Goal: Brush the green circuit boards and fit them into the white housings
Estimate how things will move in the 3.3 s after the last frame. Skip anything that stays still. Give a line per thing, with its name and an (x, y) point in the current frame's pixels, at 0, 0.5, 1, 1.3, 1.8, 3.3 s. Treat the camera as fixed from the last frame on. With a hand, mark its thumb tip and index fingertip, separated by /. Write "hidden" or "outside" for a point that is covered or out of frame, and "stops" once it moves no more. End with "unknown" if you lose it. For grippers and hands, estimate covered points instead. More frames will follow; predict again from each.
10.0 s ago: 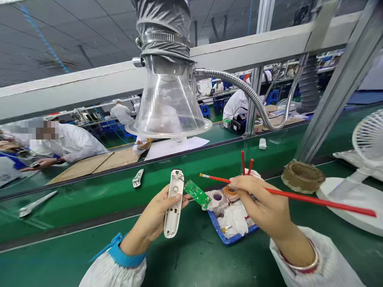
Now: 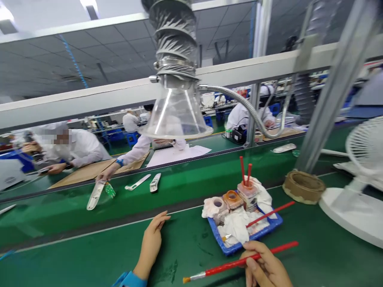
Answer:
long red paintbrush: hidden (265, 247) (348, 209) (350, 198) (342, 198) (355, 206)
white housing with green circuit board: (284, 148) (284, 148) (284, 148) (284, 148) (284, 148) (252, 153)
left hand: (162, 224)/(169, 219) (161, 223)/(167, 218) (172, 204)/(173, 200) (196, 178)/(194, 175) (217, 164)/(215, 171) (243, 158)/(241, 156)

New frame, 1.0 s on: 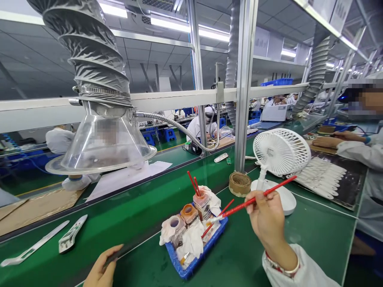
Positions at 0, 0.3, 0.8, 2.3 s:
long red paintbrush: (253, 200) (256, 190) (253, 191) (258, 195)
white housing with green circuit board: (221, 158) (221, 158) (221, 158) (205, 164)
left hand: (120, 248)/(123, 240) (151, 203)/(150, 200) (174, 181)/(174, 189) (199, 169)/(199, 167)
right hand: (256, 192)/(265, 198) (257, 184)/(264, 183) (255, 183)/(260, 182) (265, 184)/(268, 185)

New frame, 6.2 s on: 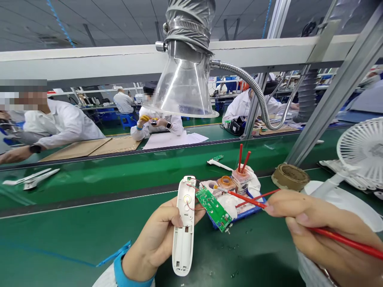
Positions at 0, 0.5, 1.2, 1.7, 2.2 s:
long red paintbrush: (296, 221) (311, 193) (323, 180) (331, 187) (308, 224)
white housing with green circuit board: (184, 225) (172, 170) (225, 151) stops
white housing with green circuit board: (220, 165) (220, 165) (210, 164) (187, 167) (189, 234)
left hand: (185, 225)/(194, 200) (169, 168)/(169, 163) (196, 157)/(195, 157) (171, 163)/(173, 161) (177, 188)/(184, 179)
right hand: (288, 216)/(300, 225) (311, 200)/(339, 194) (321, 183)/(344, 176) (322, 190)/(352, 182) (303, 220)/(325, 226)

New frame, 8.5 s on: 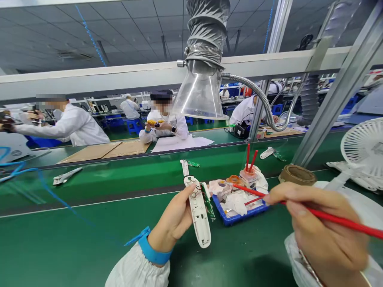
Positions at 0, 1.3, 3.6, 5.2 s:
long red paintbrush: (305, 209) (258, 214) (272, 230) hidden
white housing with green circuit board: (198, 211) (202, 201) (202, 203) (184, 183)
left hand: (199, 183)/(204, 186) (218, 208)/(209, 190) (210, 211)/(207, 195) (197, 169)/(194, 166)
right hand: (287, 202)/(283, 198) (223, 206)/(238, 215) (296, 253)/(288, 251) unknown

